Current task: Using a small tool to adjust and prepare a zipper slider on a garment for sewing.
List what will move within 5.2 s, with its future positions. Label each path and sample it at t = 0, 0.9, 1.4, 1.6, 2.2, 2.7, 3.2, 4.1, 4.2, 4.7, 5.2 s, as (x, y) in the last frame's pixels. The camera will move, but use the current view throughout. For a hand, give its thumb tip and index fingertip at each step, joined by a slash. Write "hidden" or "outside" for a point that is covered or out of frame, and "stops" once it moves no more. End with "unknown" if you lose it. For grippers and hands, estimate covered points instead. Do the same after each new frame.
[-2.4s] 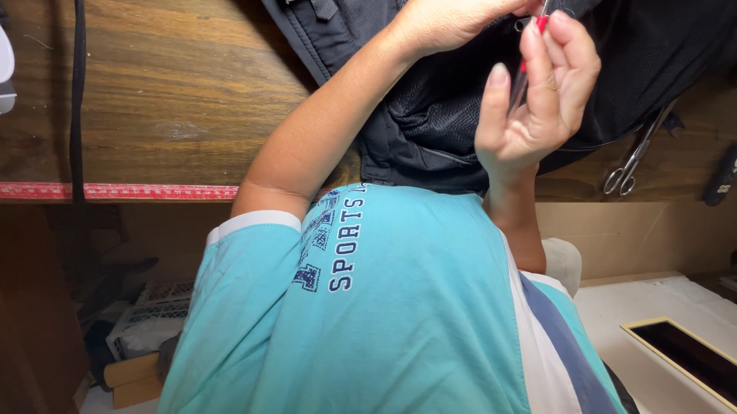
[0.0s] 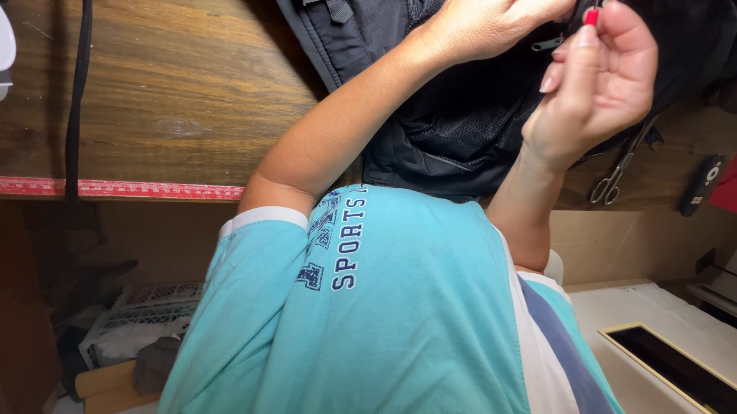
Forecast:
left hand: outside/(541, 21) outside/(537, 19) outside/(554, 23) outside/(548, 31) outside/(551, 21) (554, 3)/(546, 32) outside/(523, 19) outside/(544, 34) outside/(540, 35) outside/(541, 28) outside/(539, 19)
right hand: (585, 30)/(604, 10) (590, 27)/(607, 8) (592, 21)/(590, 12) (583, 25)/(586, 14) (587, 33)/(593, 15) (595, 18)/(589, 26) (577, 19)/(579, 55) (592, 20)/(587, 49) (595, 16)/(588, 49) (597, 9)/(588, 44) (599, 15)/(586, 50)

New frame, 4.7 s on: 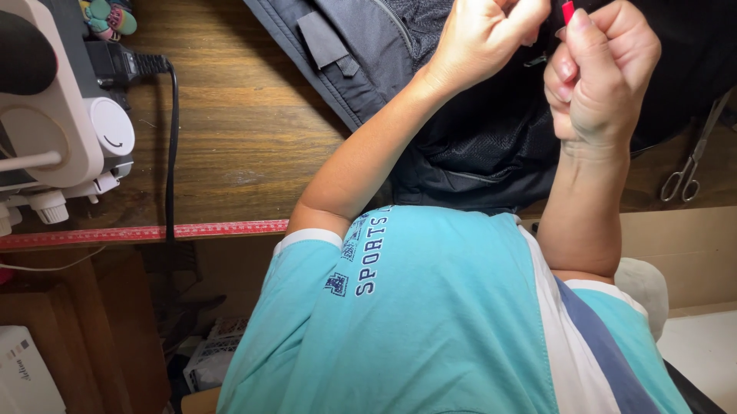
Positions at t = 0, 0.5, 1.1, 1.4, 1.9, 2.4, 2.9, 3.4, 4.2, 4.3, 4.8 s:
red and clear seam ripper: (569, 13) (566, 10) (578, 15) (577, 4) (580, 5) outside (581, 4) (568, 5) outside outside outside
left hand: (539, 1)/(529, 38) outside/(522, 31) outside/(540, 23) outside/(537, 26) outside/(552, 15) outside/(537, 21) outside/(515, 12) outside/(525, 21) outside/(533, 23) outside/(534, 18) outside/(529, 24)
right hand: (579, 10)/(580, 41) (578, 15)/(578, 48) (577, 23)/(582, 41) outside/(597, 33) (582, 10)/(589, 32) outside/(610, 10) outside/(603, 19) (568, 6)/(581, 27) outside/(617, 8) outside/(599, 4) outside/(581, 6)

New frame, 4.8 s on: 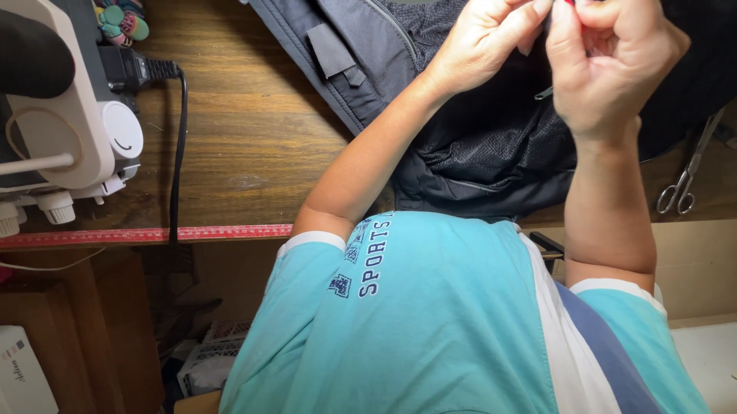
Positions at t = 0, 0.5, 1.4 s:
red and clear seam ripper: (570, 2) (558, 18) (554, 13)
left hand: (539, 5)/(531, 38) outside/(536, 15) (540, 11)/(530, 36)
right hand: outside/(582, 22) (559, 19)/(572, 40) (557, 13)/(567, 43)

